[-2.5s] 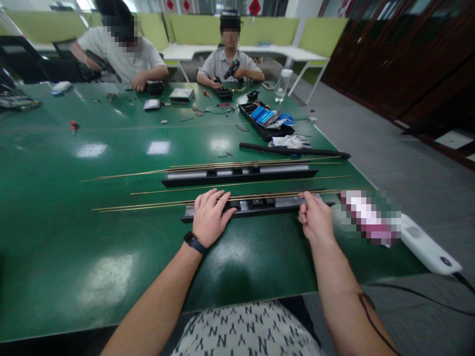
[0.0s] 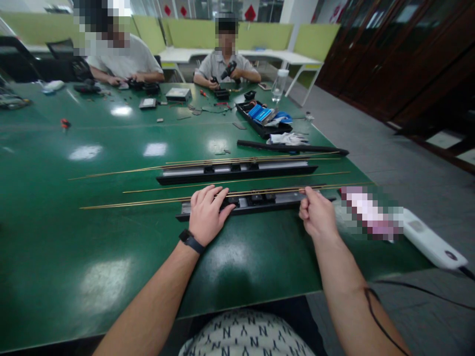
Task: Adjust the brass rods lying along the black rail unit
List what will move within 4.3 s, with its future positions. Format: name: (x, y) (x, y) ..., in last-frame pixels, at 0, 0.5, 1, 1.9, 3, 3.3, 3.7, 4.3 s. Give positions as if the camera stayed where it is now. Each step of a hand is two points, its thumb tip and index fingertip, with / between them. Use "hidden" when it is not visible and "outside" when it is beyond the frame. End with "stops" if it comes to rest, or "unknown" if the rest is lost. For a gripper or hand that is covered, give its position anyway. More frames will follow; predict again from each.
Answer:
long thin brass rod: (240, 194) (239, 194) (240, 194) (238, 194) (228, 196) (224, 196) (220, 196) (217, 196)
right hand: (305, 184)/(302, 191) (303, 184)/(300, 191) (305, 184)/(303, 192) (299, 185)/(297, 191) (298, 185)/(296, 192) (297, 186)/(295, 193) stops

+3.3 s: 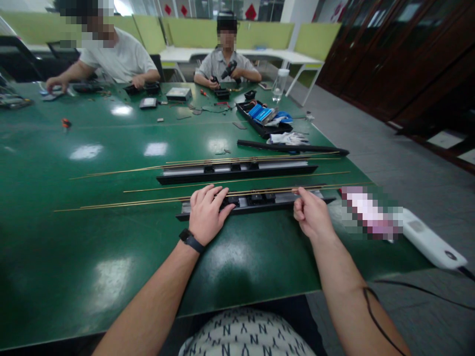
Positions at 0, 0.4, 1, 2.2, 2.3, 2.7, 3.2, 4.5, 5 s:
long thin brass rod: (224, 196) (220, 195) (216, 196) (212, 196) (214, 196) (213, 196) (210, 196) (204, 198) (202, 197)

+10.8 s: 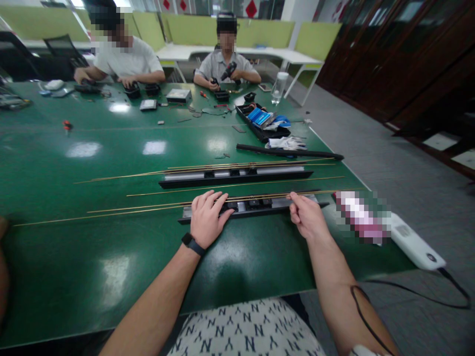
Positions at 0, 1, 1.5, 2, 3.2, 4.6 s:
long thin brass rod: (196, 203) (189, 204) stops

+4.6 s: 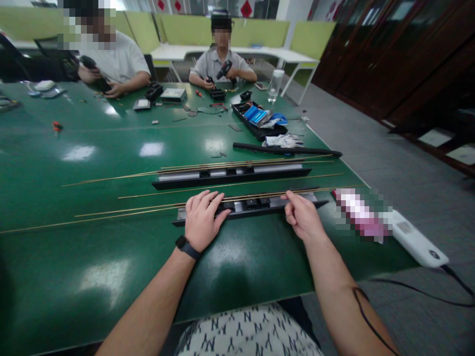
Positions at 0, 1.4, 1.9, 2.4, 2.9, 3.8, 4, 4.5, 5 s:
long thin brass rod: (181, 207) (183, 206) (186, 205) (187, 204) (190, 204) (195, 203) stops
right hand: (286, 190)/(283, 197) (294, 188)/(290, 195) stops

